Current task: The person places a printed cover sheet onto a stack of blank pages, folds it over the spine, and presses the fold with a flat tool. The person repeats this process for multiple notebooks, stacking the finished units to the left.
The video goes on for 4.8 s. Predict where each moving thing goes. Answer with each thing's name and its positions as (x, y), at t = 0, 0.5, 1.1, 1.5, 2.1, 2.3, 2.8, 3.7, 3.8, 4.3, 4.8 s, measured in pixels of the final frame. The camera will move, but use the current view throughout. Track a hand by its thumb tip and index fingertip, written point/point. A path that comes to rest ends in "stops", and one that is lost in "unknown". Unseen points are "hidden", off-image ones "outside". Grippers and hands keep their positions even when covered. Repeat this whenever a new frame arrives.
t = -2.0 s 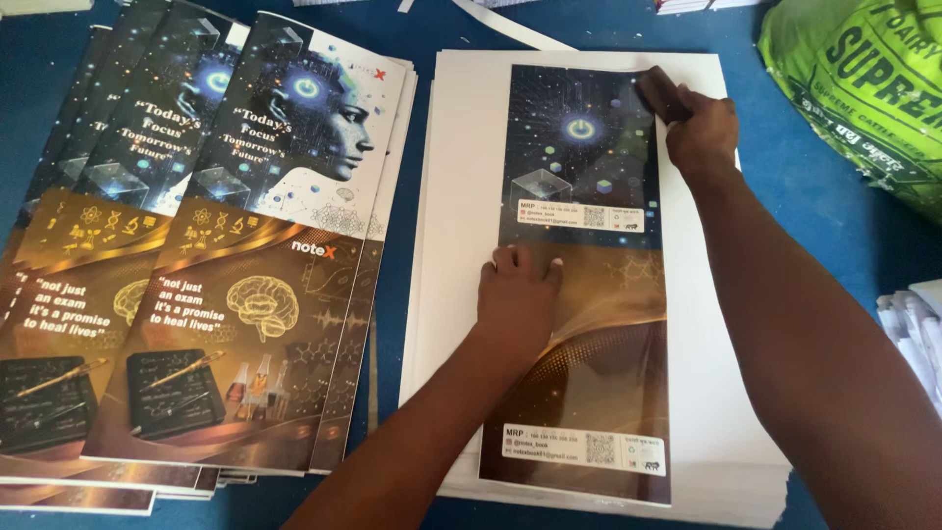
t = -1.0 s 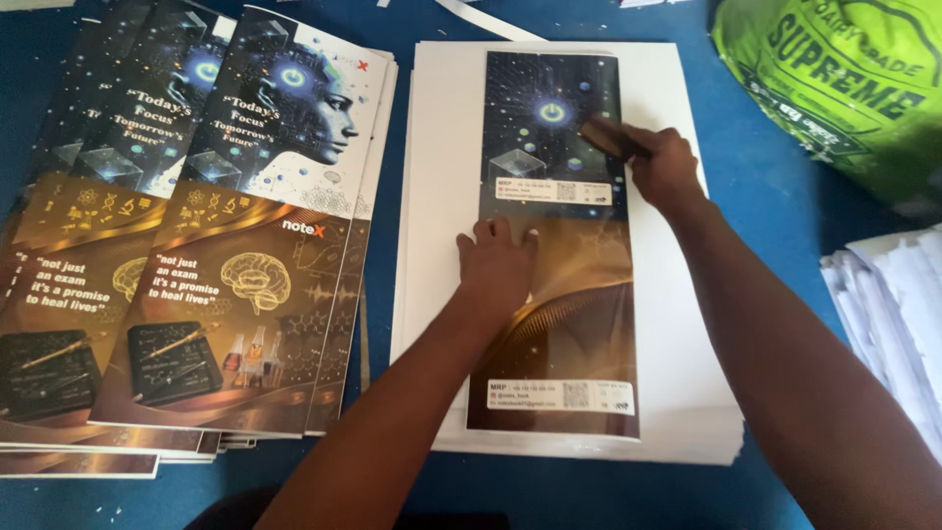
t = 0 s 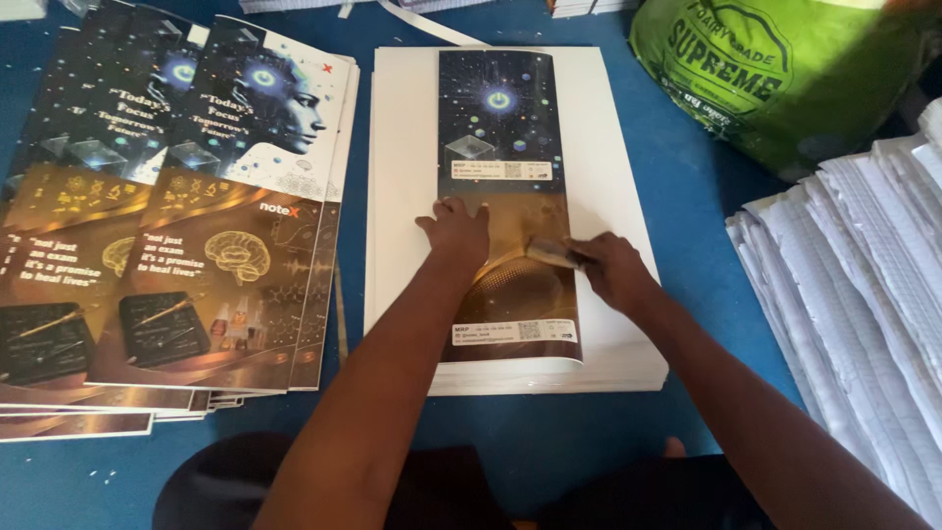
flat brown wooden creasing tool: (561, 255) (568, 318) (571, 346) (586, 312) (684, 251) (685, 263) stops
printed blue and gold cover sheet: (505, 199) (506, 203) (510, 203) (510, 200) (512, 200) (514, 201) (523, 211) (489, 151) (469, 134) (314, 156) (240, 201)
left hand: (478, 239)/(480, 204) (481, 241)/(483, 202) (484, 252)/(487, 201) (485, 252)/(487, 200) (485, 258)/(485, 202) (484, 260)/(478, 211) (543, 263)/(534, 256) (488, 212)/(489, 213) (454, 199)/(454, 198) (276, 174)/(272, 155) (153, 244)/(166, 205)
right hand: (586, 264)/(568, 241) (594, 328)/(566, 304) (602, 350)/(573, 334) (609, 322)/(590, 302) (699, 260)/(706, 233) (637, 269)/(639, 262) (576, 324)/(570, 291) (579, 315)/(569, 281) (580, 312)/(569, 281) (620, 286)/(641, 259) (629, 286)/(657, 280)

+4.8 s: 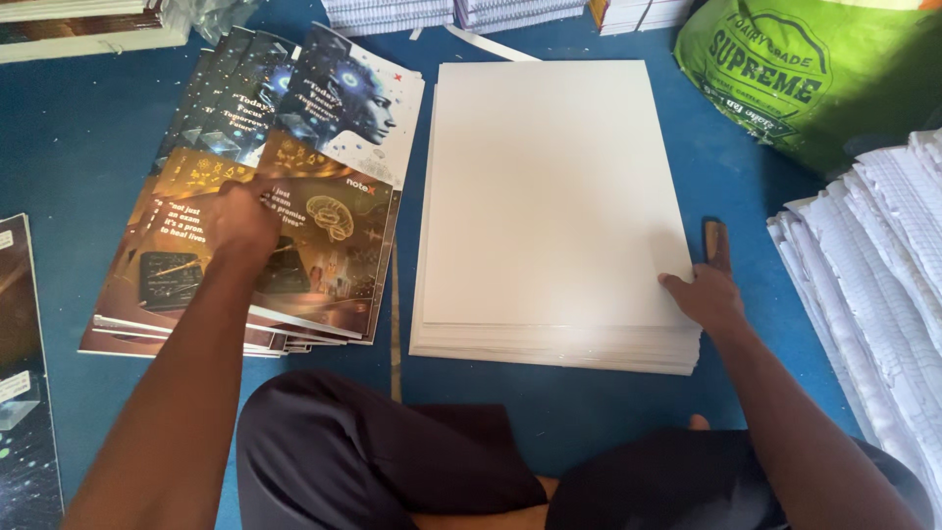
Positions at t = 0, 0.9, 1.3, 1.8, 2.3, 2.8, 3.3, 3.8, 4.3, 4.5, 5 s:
printed blue and gold cover sheet: (551, 185) (551, 185) (551, 185) (551, 185) (552, 188) (552, 188) (557, 185) (566, 197) (588, 193) stops
left hand: (263, 210)/(275, 182) (379, 241)/(385, 231) (416, 279)/(419, 263) (418, 280)/(423, 268) (419, 279)/(420, 269) (445, 279)/(447, 285) (439, 272)/(436, 281) (444, 270)/(439, 259) (467, 264)/(458, 233) (476, 266)/(466, 235) (486, 263)/(477, 233)
right hand: (664, 278)/(694, 276) (658, 280)/(700, 262) (657, 277)/(692, 282) (656, 277)/(686, 291) (655, 280)/(685, 293) (654, 278)/(686, 293) (683, 261)/(695, 274) (695, 275)/(702, 266) (711, 239)/(705, 209) (692, 224)/(686, 199) (600, 255)/(614, 206)

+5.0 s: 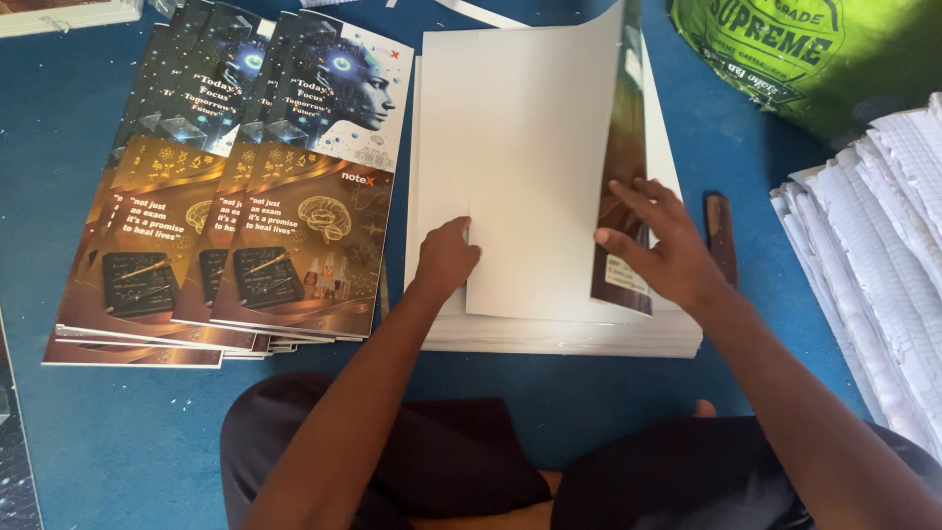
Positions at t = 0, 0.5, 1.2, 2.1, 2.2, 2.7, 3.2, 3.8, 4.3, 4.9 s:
printed blue and gold cover sheet: (581, 169) (566, 158) (537, 144) (536, 155) (535, 155) (535, 157) (532, 158) (535, 168) stops
left hand: (476, 248)/(465, 216) (474, 235)/(477, 219) (492, 191)/(473, 215) (476, 201)/(459, 192) (470, 198)/(458, 191) (464, 196)/(456, 191) (464, 198)/(457, 193) (476, 195)/(482, 177) (502, 226)/(490, 192) (500, 225)/(513, 176)
right hand: (600, 240)/(613, 187) (557, 248)/(546, 214) (547, 188)/(548, 151) (540, 173)/(567, 126) (541, 173)/(566, 127) (537, 178)/(561, 131) (535, 180)/(559, 134) (534, 187)/(558, 140) (534, 186)/(558, 147) (574, 165)/(578, 156)

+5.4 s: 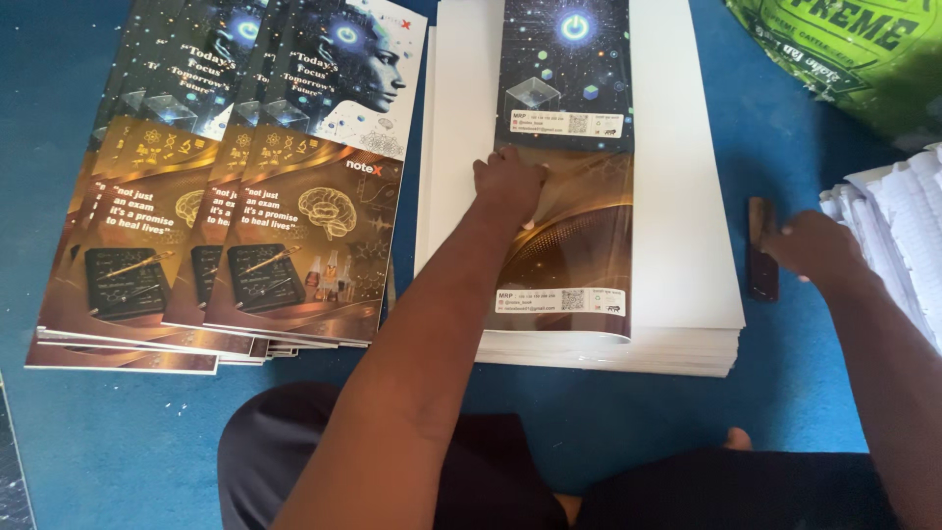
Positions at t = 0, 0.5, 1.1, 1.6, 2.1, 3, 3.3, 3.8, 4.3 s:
flat brown wooden creasing tool: (762, 249) (767, 196) (623, 178) (641, 100) (638, 24) outside (631, 20) (634, 94) (637, 175)
left hand: (526, 222)/(543, 168) (531, 215)/(545, 168) (530, 193)/(540, 169) (530, 208)/(545, 165) (530, 195)/(545, 166) (522, 204)/(541, 158) (528, 215)/(543, 159) (531, 212)/(545, 158) (530, 197)/(544, 156)
right hand: (762, 240)/(785, 237) (756, 217)/(771, 203) (644, 203)/(625, 172) (663, 149)/(649, 112) (658, 83)/(657, 47) (647, 34)/(647, 2) (649, 68)/(647, 35) (654, 137)/(645, 103) (651, 201)/(641, 167)

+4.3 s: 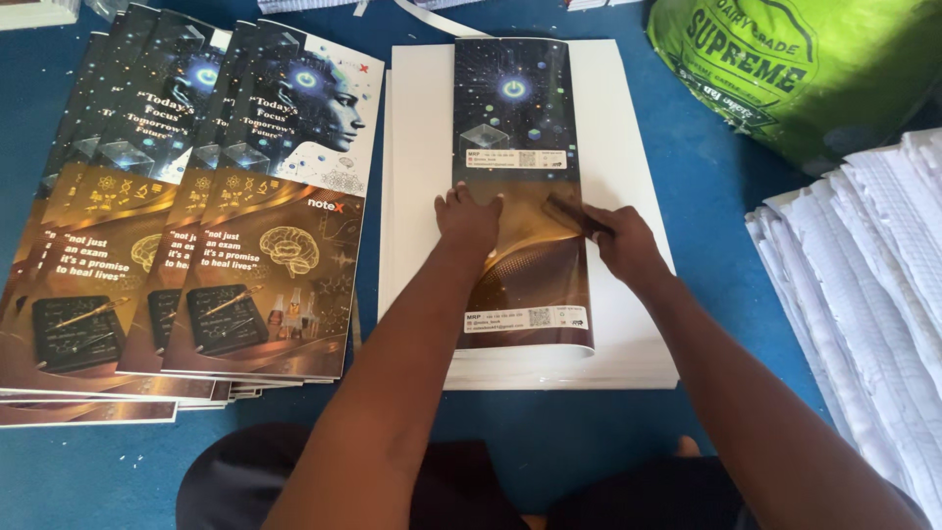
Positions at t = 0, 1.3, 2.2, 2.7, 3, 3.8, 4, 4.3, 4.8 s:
flat brown wooden creasing tool: (580, 216) (596, 353) (709, 266) (725, 305) stops
printed blue and gold cover sheet: (518, 191) (520, 194) (522, 193) (524, 193) (513, 202) (455, 165) (410, 182) (355, 176) (269, 194)
left hand: (489, 236)/(499, 197) (491, 254)/(501, 200) (493, 257)/(497, 204) (557, 301)/(531, 276) (587, 336)/(557, 260) (443, 273)/(454, 197) (370, 252)/(392, 197) (280, 260)/(297, 202) (183, 277)/(191, 231)
right hand: (597, 235)/(586, 205) (620, 353)/(590, 337) (707, 273)/(713, 259) (602, 278)/(588, 281) (617, 256)/(569, 291) (632, 302)/(657, 281) (644, 302)/(683, 289) (645, 299)/(682, 287) (644, 295)/(684, 280)

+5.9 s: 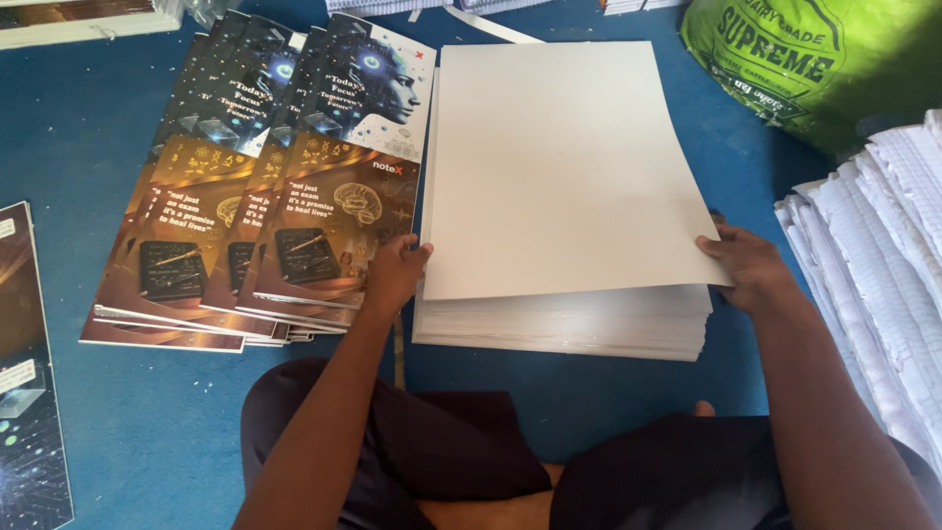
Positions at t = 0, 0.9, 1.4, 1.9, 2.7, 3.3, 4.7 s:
printed blue and gold cover sheet: (562, 169) (601, 179) (582, 178) (581, 164) (551, 159) (545, 165) (543, 175)
left hand: (428, 248)/(415, 239) (485, 268)/(469, 237) (494, 273)/(474, 239) (497, 259)/(506, 240) (511, 207)/(498, 224) (503, 219)/(475, 203) (482, 211)/(471, 198)
right hand: (701, 238)/(707, 232) (708, 218)/(725, 211) (608, 250)/(636, 208) (539, 275)/(553, 234) (567, 172)/(579, 142) (550, 179)/(575, 136) (541, 188)/(567, 143)

